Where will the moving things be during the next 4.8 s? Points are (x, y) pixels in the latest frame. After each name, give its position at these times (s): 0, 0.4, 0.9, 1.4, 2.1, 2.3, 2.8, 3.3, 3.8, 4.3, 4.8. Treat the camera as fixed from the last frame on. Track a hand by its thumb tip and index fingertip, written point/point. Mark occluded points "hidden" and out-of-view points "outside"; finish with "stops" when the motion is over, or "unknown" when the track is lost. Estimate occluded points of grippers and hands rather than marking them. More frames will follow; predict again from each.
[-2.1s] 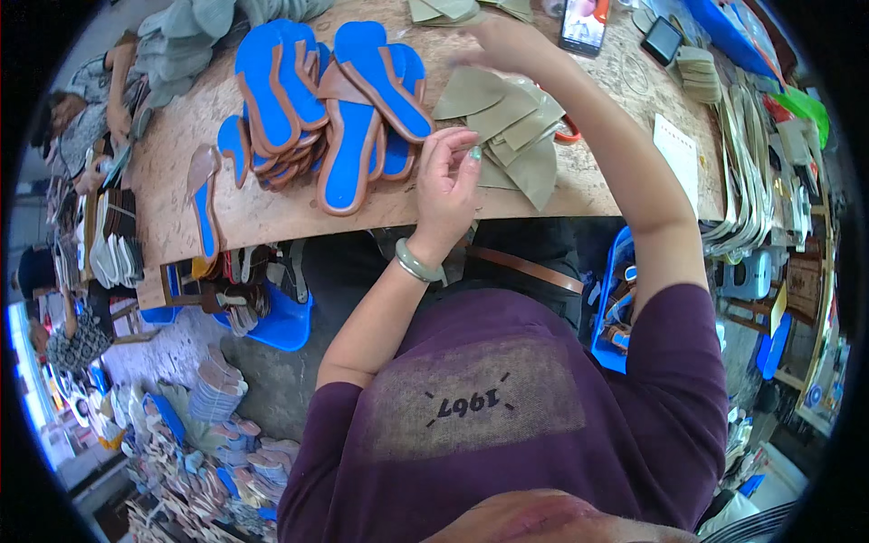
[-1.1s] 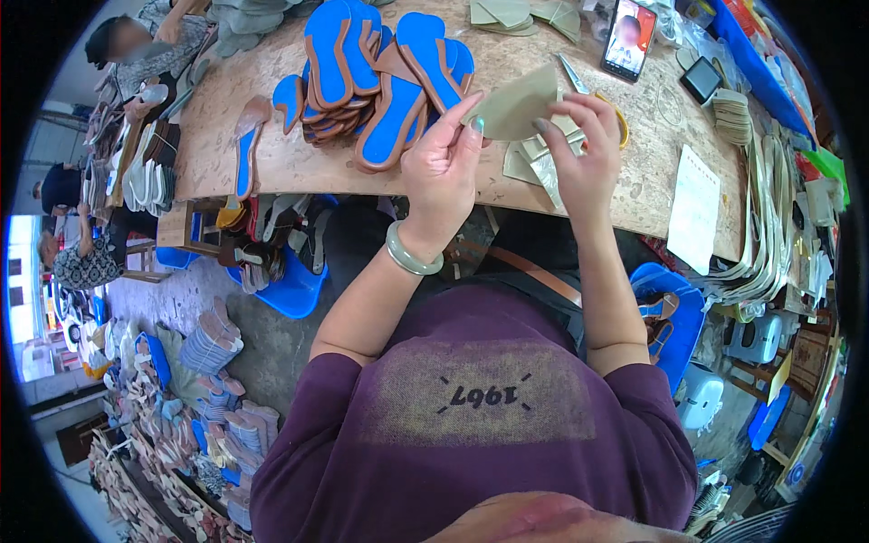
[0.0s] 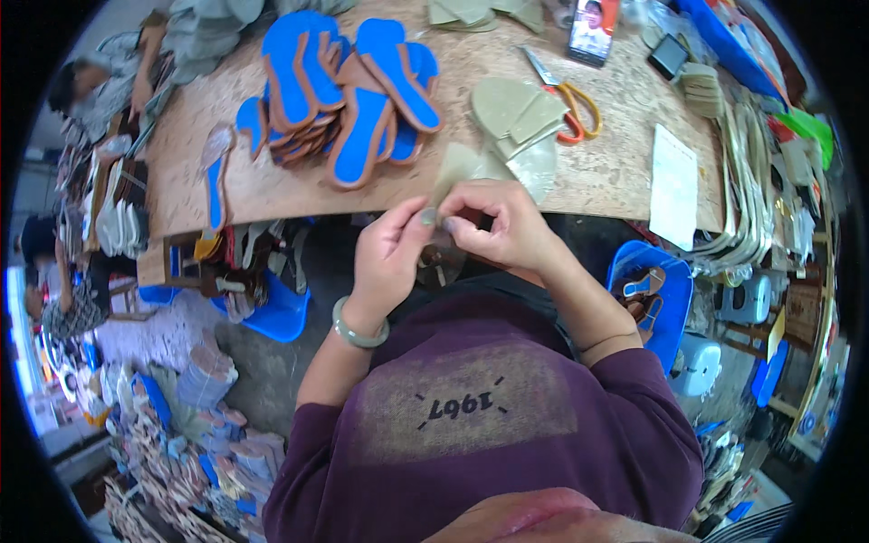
beige leather toe piece: (459, 171) (471, 191) (344, 258) (443, 174) (488, 165) (483, 162) (483, 197) (515, 258) (489, 263) (488, 274) (482, 275)
left hand: (426, 216)/(429, 199) (454, 235)/(453, 221) (306, 269)/(308, 269) (415, 199)/(416, 182) (463, 220)/(468, 188) (458, 214)/(465, 182) (463, 218)/(480, 208) (476, 263)/(494, 252) (463, 276)/(482, 267) (460, 293)/(471, 280) (452, 287)/(462, 277)
right hand: (453, 224)/(448, 221) (449, 262)/(478, 241) (535, 286)/(557, 273) (466, 209)/(459, 211) (477, 199)/(472, 196) (474, 202)/(467, 199) (548, 161)/(540, 144) (476, 233)/(468, 219) (470, 228)/(467, 225) (472, 230)/(468, 216) (514, 201)/(498, 182)

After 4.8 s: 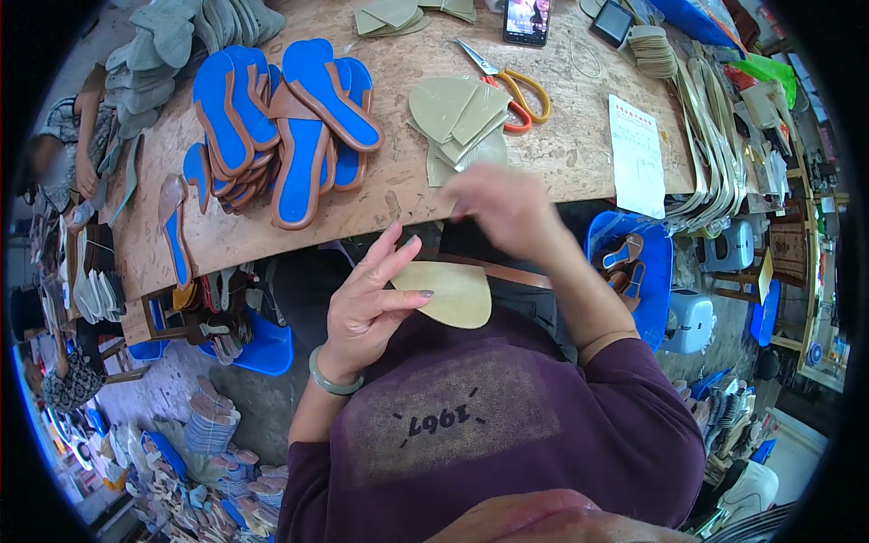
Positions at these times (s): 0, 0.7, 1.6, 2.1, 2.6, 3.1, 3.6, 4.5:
beige leather toe piece: (445, 292) (419, 202) (380, 180) (377, 177) (387, 178) (396, 179) (388, 182) (406, 189)
orange and yellow scissors: (506, 86) (555, 105) stops
left hand: (419, 308)/(426, 297) (382, 209)/(378, 182) (375, 229)/(367, 199) (374, 219)/(374, 195) (394, 217)/(387, 205) (397, 224)/(393, 201) (391, 228)/(388, 205) (399, 222)/(397, 210)
right hand: (467, 206)/(447, 190) (575, 123)/(573, 101) (385, 202)/(380, 200) (393, 199)/(381, 194) (409, 206)/(403, 204) (414, 202)/(405, 198) (412, 203)/(406, 204) (417, 218)/(418, 215)

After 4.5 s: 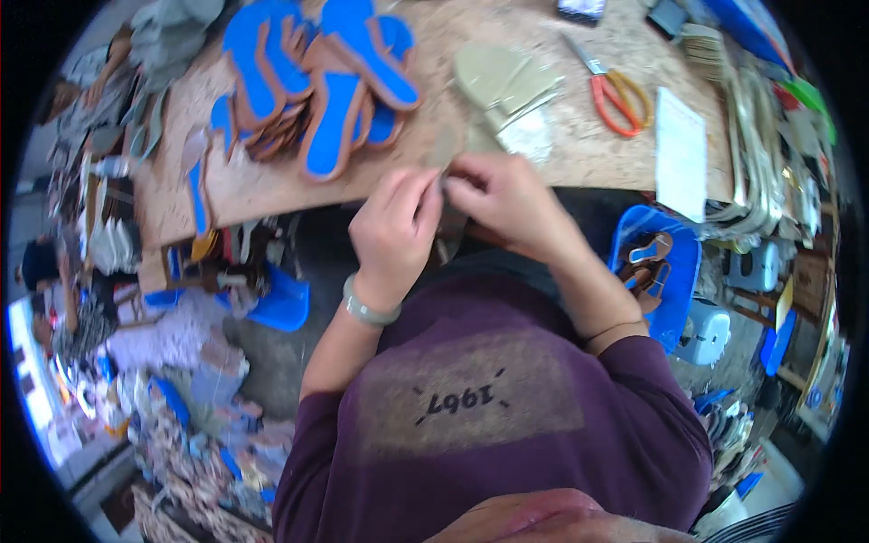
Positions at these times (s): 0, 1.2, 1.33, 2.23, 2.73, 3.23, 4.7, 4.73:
beige leather toe piece: (444, 152) (453, 185) (444, 190) (440, 208) (338, 246) (347, 186) (423, 157) (423, 158)
clear plastic film: hidden hidden hidden hidden (417, 249) (453, 245) (511, 244) (511, 244)
left hand: (433, 185)/(433, 173) (427, 187)/(429, 169) (417, 186)/(422, 170) (415, 211)/(423, 194) (281, 235)/(286, 212) (295, 190)/(300, 172) (417, 196)/(412, 176) (418, 197)/(413, 176)
right hand: (453, 183)/(454, 180) (454, 191)/(452, 188) (455, 194)/(448, 193) (440, 215)/(458, 214) (465, 259)/(494, 262) (433, 230)/(443, 216) (433, 169)/(425, 169) (433, 169)/(425, 169)

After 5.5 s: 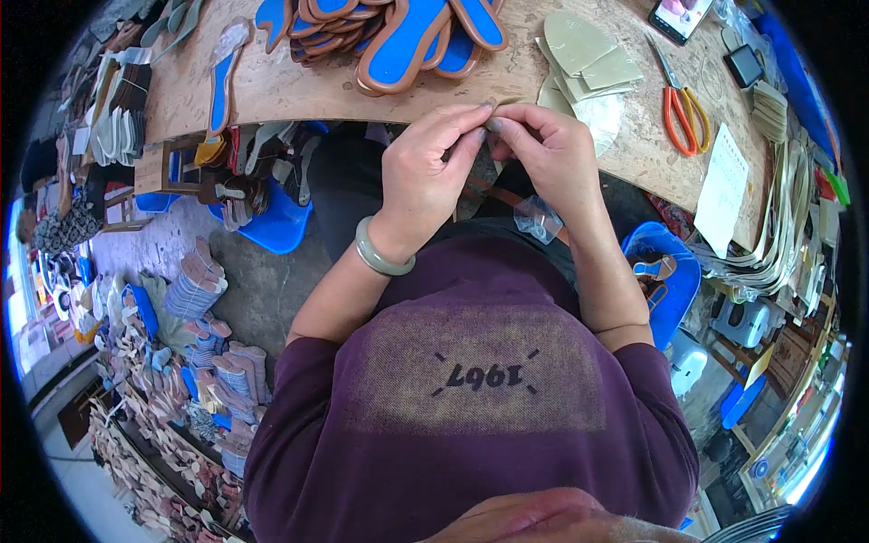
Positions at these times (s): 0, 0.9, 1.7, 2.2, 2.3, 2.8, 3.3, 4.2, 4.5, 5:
beige leather toe piece: (502, 105) (497, 125) (503, 163) (499, 121) (491, 129) (543, 177) (576, 186) (662, 88) (668, 80) (669, 83)
beige leather toe piece: hidden hidden hidden (596, 168) (628, 177) (663, 148) stops
orange and yellow scissors: (680, 102) (680, 102) (680, 102) (680, 102) (680, 102) (680, 102) (678, 93) (701, 89) stops
left hand: (477, 134)/(483, 107) (478, 127)/(480, 115) (489, 132)/(502, 118) (470, 110)/(474, 99) (465, 114)/(469, 101) (526, 151)/(522, 156) (564, 152)/(556, 163) (594, 147)/(618, 145) (594, 162)/(615, 159) (553, 101)/(565, 86)
right hand: (497, 122)/(487, 115) (504, 126)/(497, 117) (532, 161)/(529, 102) (611, 163)/(616, 151) (655, 152)/(655, 140) (689, 128)/(689, 114) (693, 120)/(695, 91) (680, 95)/(687, 80) (686, 112)/(692, 91) (616, 82)/(623, 56)

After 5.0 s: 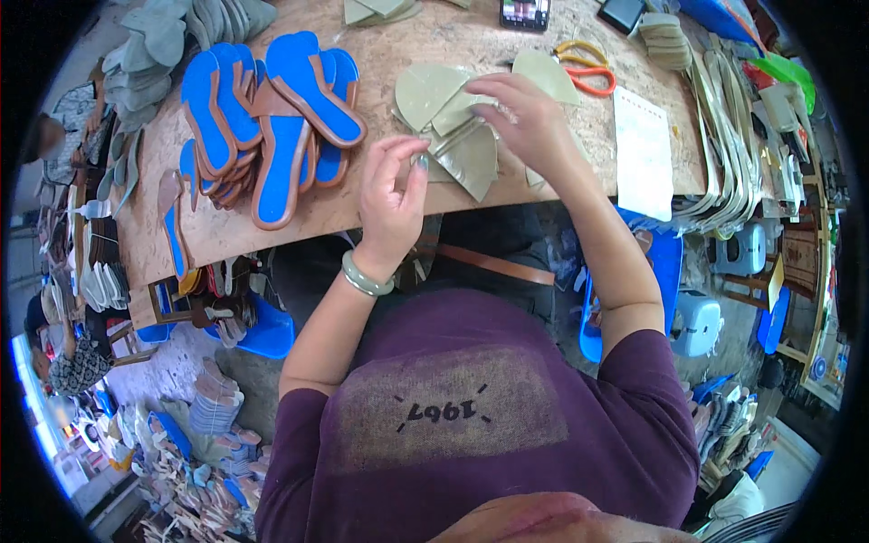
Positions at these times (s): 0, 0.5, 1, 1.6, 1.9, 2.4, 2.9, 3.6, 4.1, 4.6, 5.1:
beige leather toe piece: (426, 92) (435, 87) (410, 179) (393, 184) (397, 179) (388, 179) (260, 186) (350, 199) (361, 186) (372, 187) (387, 153)
clear plastic film: hidden hidden hidden hidden hidden (400, 190) (380, 266) hidden hidden hidden hidden
left hand: (420, 167)/(424, 148) (375, 158)/(390, 137) (396, 217)/(393, 177) (388, 216)/(386, 182) (384, 199)/(393, 175) (372, 190)/(381, 177) (225, 188)/(237, 167) (348, 195)/(344, 172) (347, 204)/(350, 173) (363, 213)/(362, 188) (382, 204)/(384, 178)
right hand: (474, 114)/(470, 85) (427, 132)/(420, 116) (401, 199)/(399, 195) (402, 202)/(394, 200) (404, 189)/(397, 188) (394, 193)/(397, 201) (397, 270)/(421, 273) (358, 205)/(353, 204) (370, 195)/(366, 187) (377, 202)/(371, 197) (407, 184)/(395, 181)

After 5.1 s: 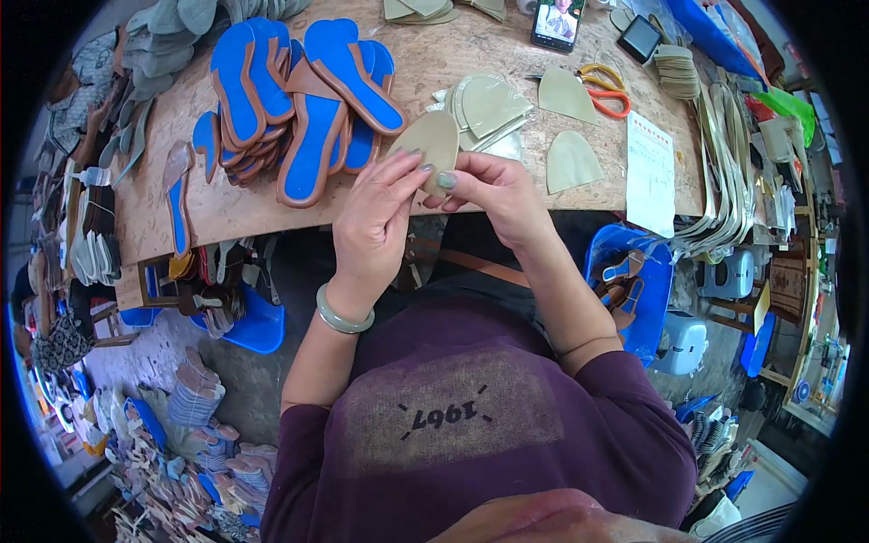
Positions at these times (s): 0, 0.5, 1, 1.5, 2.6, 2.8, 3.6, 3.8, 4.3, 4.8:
beige leather toe piece: (429, 144) (438, 151) (445, 153) (446, 154) (463, 165) (441, 172) (472, 260) (446, 257) (477, 247) (435, 197)
clear plastic film: hidden hidden hidden hidden hidden (449, 205) (503, 266) (524, 269) hidden hidden
left hand: (417, 193)/(424, 168) (418, 190)/(413, 162) (421, 190)/(422, 166) (413, 186)/(419, 172) (423, 201)/(425, 188) (421, 196)/(428, 189) (441, 261)/(439, 256) (392, 261)/(391, 259) (433, 226)/(434, 217) (442, 232)/(437, 222)
right hand: (444, 177)/(430, 174) (435, 173)/(424, 168) (438, 172)/(427, 171) (435, 184)/(427, 177) (442, 212)/(441, 205) (455, 209)/(449, 207) (501, 274)/(518, 272) (554, 272)/(569, 288) (535, 236)/(523, 234) (455, 238)/(457, 219)

